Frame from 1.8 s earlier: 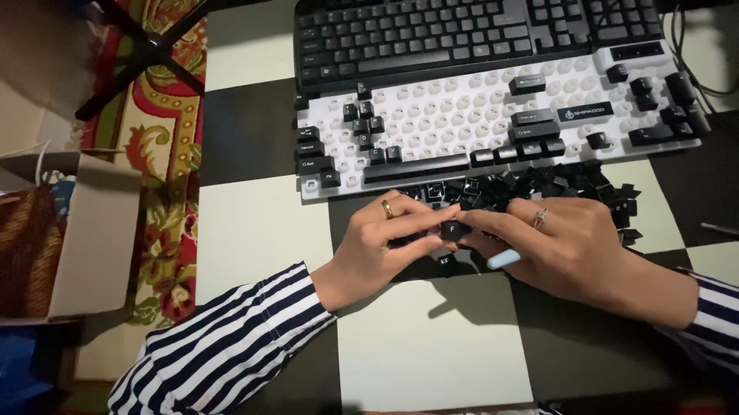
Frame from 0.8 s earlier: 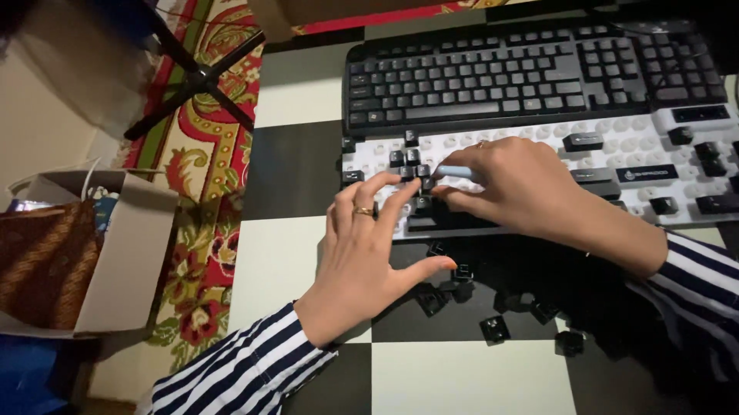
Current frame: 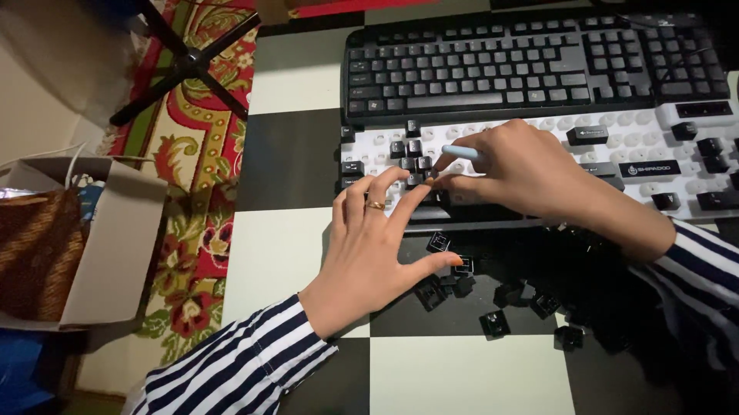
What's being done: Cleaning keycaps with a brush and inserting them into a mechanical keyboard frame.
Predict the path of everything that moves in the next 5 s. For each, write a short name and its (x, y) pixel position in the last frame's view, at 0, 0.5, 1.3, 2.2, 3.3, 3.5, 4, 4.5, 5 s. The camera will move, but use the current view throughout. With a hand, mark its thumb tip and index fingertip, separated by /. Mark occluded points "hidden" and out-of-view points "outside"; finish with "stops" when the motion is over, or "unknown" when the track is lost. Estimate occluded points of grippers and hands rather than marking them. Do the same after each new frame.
blue-handled makeup brush: (464, 153) (466, 152) (467, 147) (497, 174) (611, 352) (625, 375) (537, 336) (529, 317) (527, 327)
left hand: (455, 265)/(422, 190) (455, 264)/(422, 193) (455, 260)/(427, 188) (460, 265)/(439, 197) (478, 251)/(494, 220) (470, 243)/(491, 214) (482, 258)/(508, 234) (477, 264)/(511, 249) (481, 263)/(510, 250)
right hand: (440, 187)/(444, 168) (444, 183)/(449, 171) (451, 180)/(453, 169) (482, 192)/(480, 172) (537, 355)/(528, 337) outside/(561, 411) (511, 356)/(501, 364) (516, 327)/(495, 328) (524, 352)/(502, 341)

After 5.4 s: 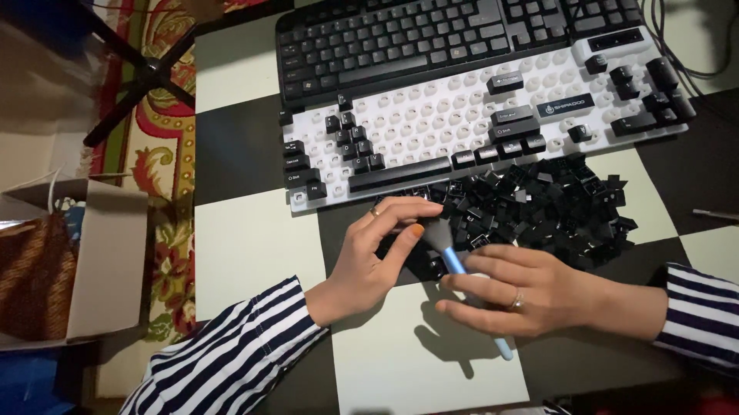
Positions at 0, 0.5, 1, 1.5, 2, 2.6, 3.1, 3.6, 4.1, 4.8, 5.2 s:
blue-handled makeup brush: (468, 285) (469, 286) (468, 290) (467, 291) (465, 295) (473, 298) (475, 299) (477, 299) (473, 306) (474, 299) (473, 299)
black function keycap: (424, 222) (425, 224) (426, 228) (426, 230) (424, 233) (433, 231) stops
left hand: (419, 231)/(435, 213) (423, 235)/(440, 214) (423, 243)/(443, 214) (423, 245)/(445, 214) (419, 246)/(446, 213) (426, 246)/(449, 212) (428, 248)/(449, 215) (430, 251)/(449, 216) (430, 246)/(448, 210) (420, 237)/(444, 218) (424, 238)/(444, 220)
right hand: (467, 303)/(443, 303) (467, 305)/(447, 307) (470, 309)/(447, 311) (469, 314)/(450, 310) (466, 308)/(448, 312) (471, 311)/(453, 315) (472, 309)/(452, 313) (471, 316)/(454, 318) (468, 319)/(451, 318) (470, 307)/(456, 318) (469, 304)/(454, 314)

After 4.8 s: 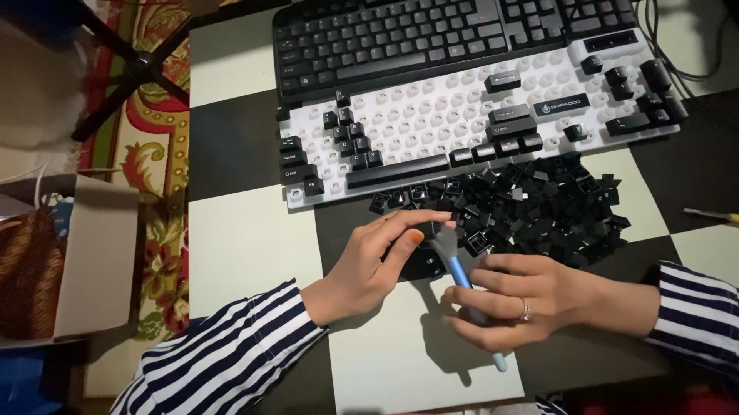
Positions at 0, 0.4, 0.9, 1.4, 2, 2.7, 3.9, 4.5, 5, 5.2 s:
left hand: (418, 234)/(442, 215) (422, 235)/(443, 218) (424, 239)/(443, 217) (427, 239)/(443, 217) (427, 248)/(442, 218) stops

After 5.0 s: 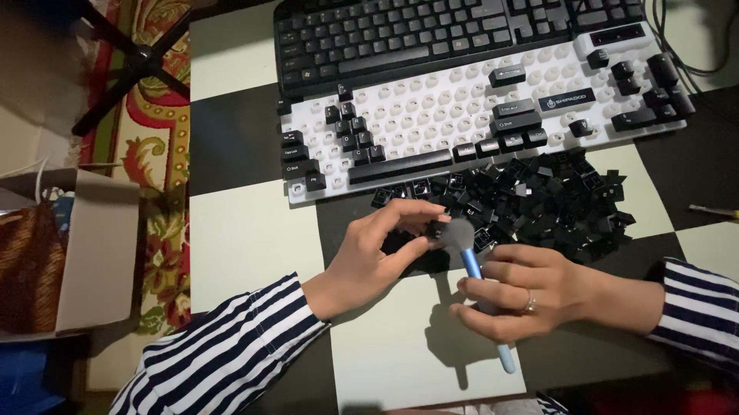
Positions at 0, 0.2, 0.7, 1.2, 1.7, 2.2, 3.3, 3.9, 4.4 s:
blue-handled makeup brush: (482, 293) (476, 288) (479, 295) (482, 291) (479, 287) (477, 297) (473, 298) (473, 295) (487, 271)
right hand: (468, 301)/(458, 307) (466, 299)/(455, 305) (466, 301)/(458, 310) (472, 296)/(459, 304) (471, 301)/(456, 303) (468, 307)/(463, 314) (466, 313)/(462, 315) (471, 306)/(460, 308) (476, 280)/(462, 282)

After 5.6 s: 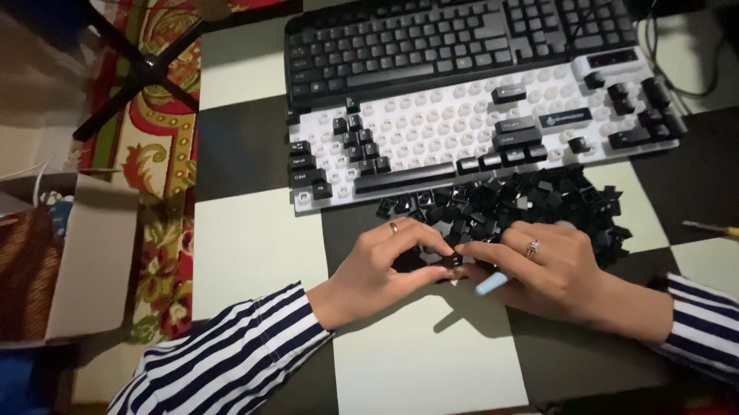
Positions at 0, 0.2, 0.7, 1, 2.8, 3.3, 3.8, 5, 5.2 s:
blue-handled makeup brush: (513, 270) (502, 268) (489, 178) (479, 103) hidden (570, 269) (525, 291) (510, 322) (520, 309)
black function keycap: (451, 259) (455, 255) (443, 173) (446, 106) (407, 96) stops
black keycap: (439, 270) (439, 270) (439, 270) (439, 270) (439, 270) (439, 270) (436, 265) (454, 263) (456, 265)
left hand: (445, 277)/(443, 252) (448, 270)/(442, 243) (428, 209)/(421, 173) (421, 188)/(412, 148) (438, 229)/(434, 189) (462, 293)/(448, 223) (454, 268)/(457, 225) (448, 272)/(456, 254) (449, 276)/(454, 257)
right hand: (474, 267)/(467, 245) (470, 263)/(470, 242) (472, 196)/(457, 160) (464, 121)/(459, 95) unknown

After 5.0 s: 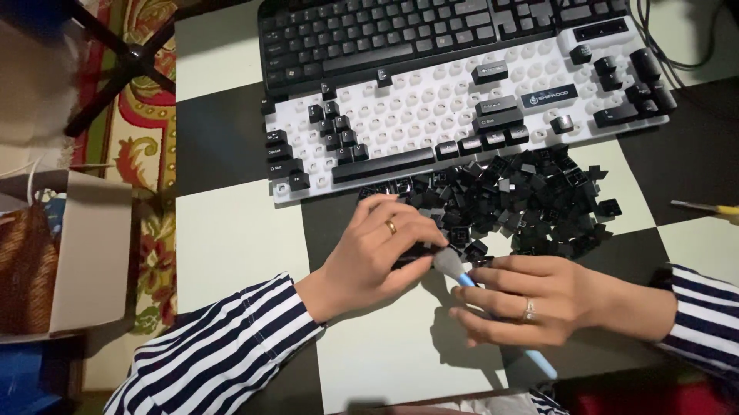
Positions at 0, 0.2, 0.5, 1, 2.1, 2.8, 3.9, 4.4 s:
blue-handled makeup brush: (491, 309) (500, 296) (483, 323) (493, 300) (475, 313) (491, 285) (478, 296) (463, 317)
black keycap: (434, 251) (436, 253) (435, 254) (434, 253) (430, 248) (439, 242) (430, 243) (374, 192)
left hand: (428, 260)/(435, 242) (430, 265)/(433, 245) (426, 264)/(431, 245) (431, 263)/(430, 244) (428, 261)/(428, 240) (428, 255)/(429, 228) (426, 257)/(430, 228) (380, 205)/(363, 182)
right hand: (465, 328)/(459, 305) (467, 314)/(460, 291) (467, 336)/(452, 320) (464, 316)/(455, 298) (468, 318)/(443, 315) (472, 297)/(453, 285) (470, 308)/(449, 295) (464, 330)/(441, 323)

